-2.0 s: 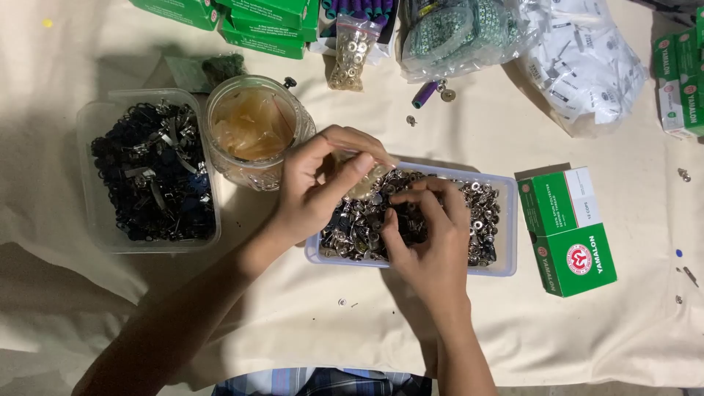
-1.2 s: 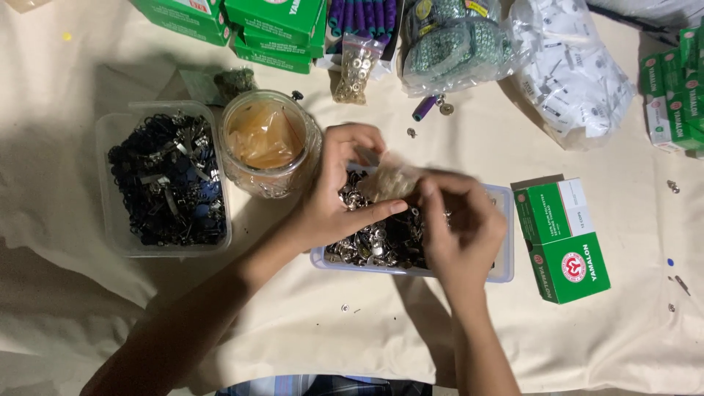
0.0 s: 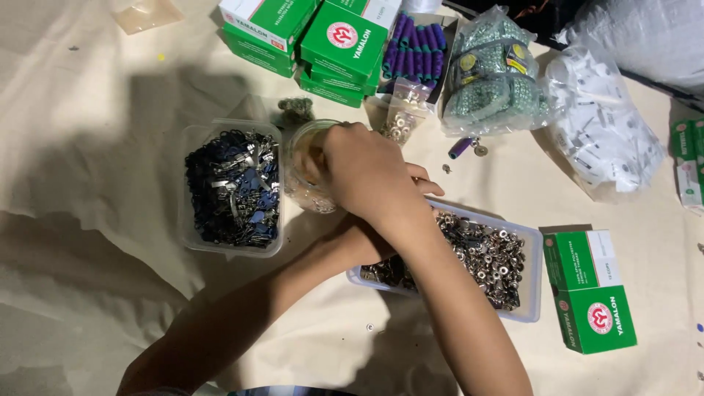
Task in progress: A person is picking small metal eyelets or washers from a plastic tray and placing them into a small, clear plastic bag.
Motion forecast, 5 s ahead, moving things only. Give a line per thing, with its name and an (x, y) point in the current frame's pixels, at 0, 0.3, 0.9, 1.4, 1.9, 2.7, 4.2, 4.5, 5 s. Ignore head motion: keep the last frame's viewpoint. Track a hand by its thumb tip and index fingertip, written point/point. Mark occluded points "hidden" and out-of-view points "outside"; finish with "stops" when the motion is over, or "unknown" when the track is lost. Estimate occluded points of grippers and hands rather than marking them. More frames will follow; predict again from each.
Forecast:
small clear zip bag: hidden hidden hidden (351, 144) (444, 218) (458, 216) (441, 254) (433, 251) (425, 250)
left hand: (404, 211)/(399, 164) (395, 204)/(391, 168) (399, 196)/(398, 181) (405, 195)/(409, 198) (426, 201)/(432, 197) (455, 205)/(462, 197) (459, 272)/(475, 249) (445, 265)/(465, 238) (446, 267)/(461, 242)
right hand: (322, 169)/(332, 171) (314, 150)/(314, 152) (346, 141)/(342, 146) (400, 125)/(383, 127) (475, 218)/(472, 219) (474, 234)/(476, 231) (471, 269)/(485, 269) (457, 267)/(458, 265) (444, 276)/(451, 254)

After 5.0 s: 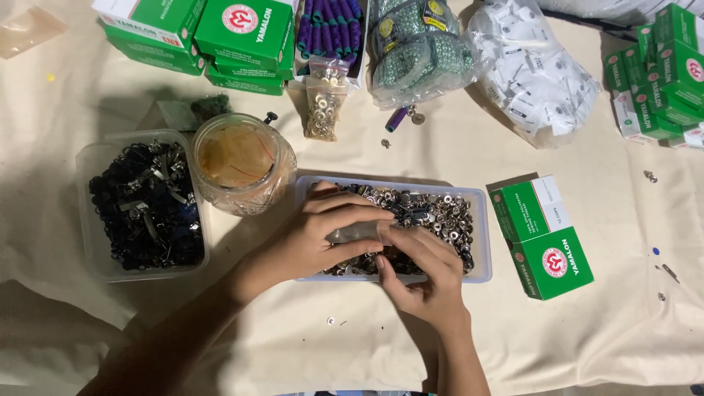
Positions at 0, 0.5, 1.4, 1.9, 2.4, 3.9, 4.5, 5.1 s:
small clear zip bag: (356, 233) (342, 203) (329, 197) (319, 201) (319, 201) (337, 211) (325, 208) (337, 218)
left hand: (380, 246)/(390, 218) (342, 203)/(352, 179) (318, 197)/(339, 165) (339, 211)/(339, 163) (340, 213)/(338, 157) (353, 228)/(358, 170) (344, 220)/(351, 168) (361, 241)/(362, 182)
right hand: (380, 255)/(383, 232) (368, 239)/(382, 206) (352, 253)/(356, 221) (455, 205)/(482, 190) (367, 233)/(379, 202) (427, 220)/(415, 206) (372, 228)/(361, 207) (381, 226)/(381, 204)

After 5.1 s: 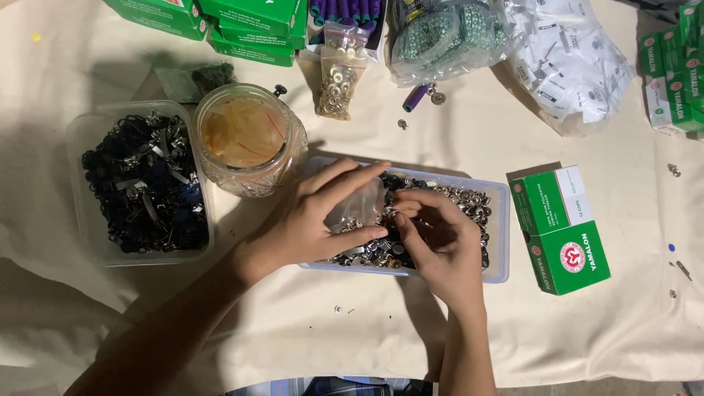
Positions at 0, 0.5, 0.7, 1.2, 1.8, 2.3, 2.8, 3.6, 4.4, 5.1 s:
small clear zip bag: (356, 207) (359, 218) (361, 217) (361, 216) (361, 220) (329, 184) (332, 190) (350, 204) (350, 205) (353, 220)
small silver eyelet: hidden hidden hidden hidden hidden hidden hidden hidden (410, 212) (396, 225)
left hand: (382, 233)/(386, 168) (389, 243)/(390, 194) (388, 244)/(389, 193) (387, 243)/(388, 189) (387, 253)/(394, 194) (343, 201)/(354, 143) (361, 207)/(357, 160) (383, 233)/(383, 170) (368, 218)/(383, 180) (386, 232)/(392, 205)
right hand: (401, 216)/(402, 192) (405, 216)/(413, 203) (392, 223)/(403, 208) (425, 217)/(429, 206) (394, 236)/(416, 223) (364, 232)/(366, 213) (394, 213)/(393, 204) (407, 208)/(400, 194) (405, 208)/(403, 203) (392, 230)/(392, 215)

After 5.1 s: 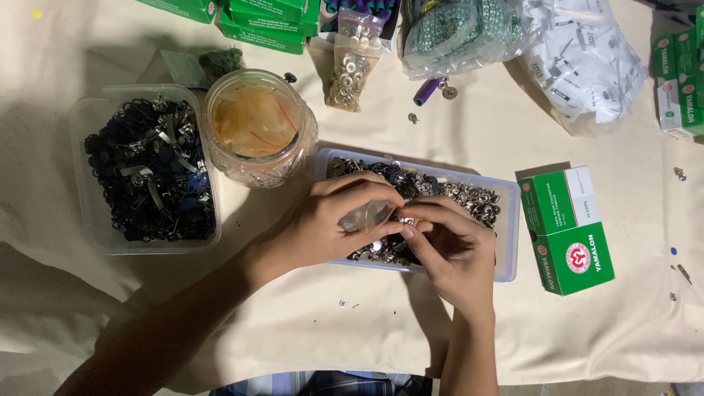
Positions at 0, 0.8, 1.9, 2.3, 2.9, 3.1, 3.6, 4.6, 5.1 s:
small clear zip bag: (365, 216) (363, 215) (358, 200) (373, 215) (348, 177) (352, 181) (375, 213) (368, 198) (366, 196)
small silver eyelet: hidden hidden hidden hidden hidden hidden (425, 208) (400, 209) hidden
left hand: (398, 228)/(406, 201) (394, 221)/(402, 203) (387, 227)/(393, 164) (399, 230)/(407, 189) (371, 195)/(375, 133) (375, 203)/(379, 132) (402, 236)/(409, 182) (387, 216)/(396, 164) (388, 211)/(393, 167)
right hand: (402, 226)/(403, 211) (398, 223)/(407, 209) (384, 226)/(384, 215) (418, 213)/(426, 205) (376, 229)/(372, 216) (373, 227)/(372, 212) (430, 211)/(435, 207) (400, 215)/(405, 205) (390, 236)/(387, 225)

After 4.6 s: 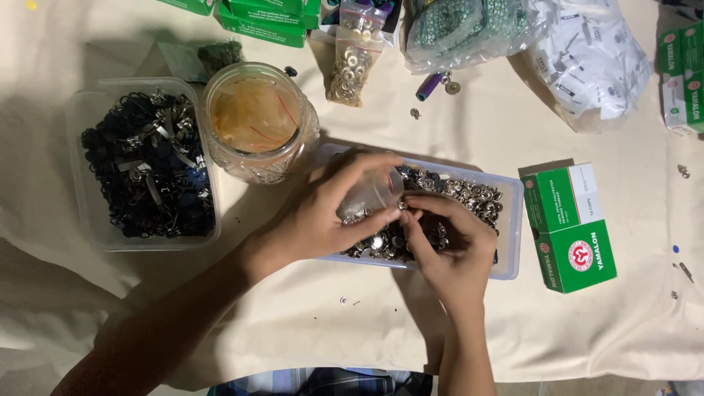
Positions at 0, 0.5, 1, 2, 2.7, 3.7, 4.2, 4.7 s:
small clear zip bag: (371, 195) (369, 193) (370, 195) (372, 188) (375, 209) (371, 192) (377, 203) (374, 206)
left hand: (390, 214)/(400, 161) (391, 208)/(397, 163) (393, 210)/(399, 166) (386, 205)/(398, 158) (401, 231)/(405, 183) (393, 215)/(393, 167) (403, 225)/(397, 173) (405, 228)/(400, 179)
right hand: (402, 212)/(408, 202) (392, 234)/(389, 222) (389, 236)/(386, 227) (395, 228)/(391, 215) (421, 226)/(403, 205) (404, 221)/(400, 203) (421, 206)/(416, 204) (428, 227)/(431, 210)

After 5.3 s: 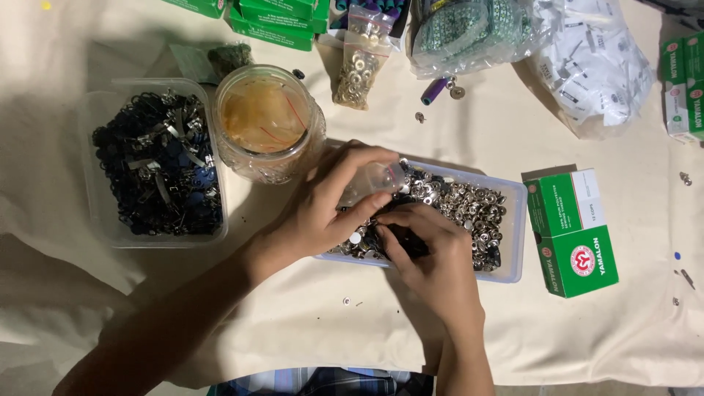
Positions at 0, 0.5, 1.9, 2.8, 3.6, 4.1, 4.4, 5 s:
small clear zip bag: (373, 181) (371, 224) (349, 189) (365, 222) (376, 230) (375, 214) (381, 229) (380, 192)
left hand: (384, 193)/(393, 158) (404, 229)/(420, 211) (370, 192)/(385, 169) (398, 225)/(415, 211) (398, 211)/(403, 211) (403, 231)/(417, 184) (404, 237)/(427, 202) (378, 198)/(389, 173)
right hand: (383, 230)/(378, 222) (414, 223)/(414, 210) (393, 217)/(395, 203) (409, 221)/(407, 207) (407, 215)/(411, 202) (421, 215)/(427, 207) (401, 223)/(405, 217) (440, 208)/(429, 201)

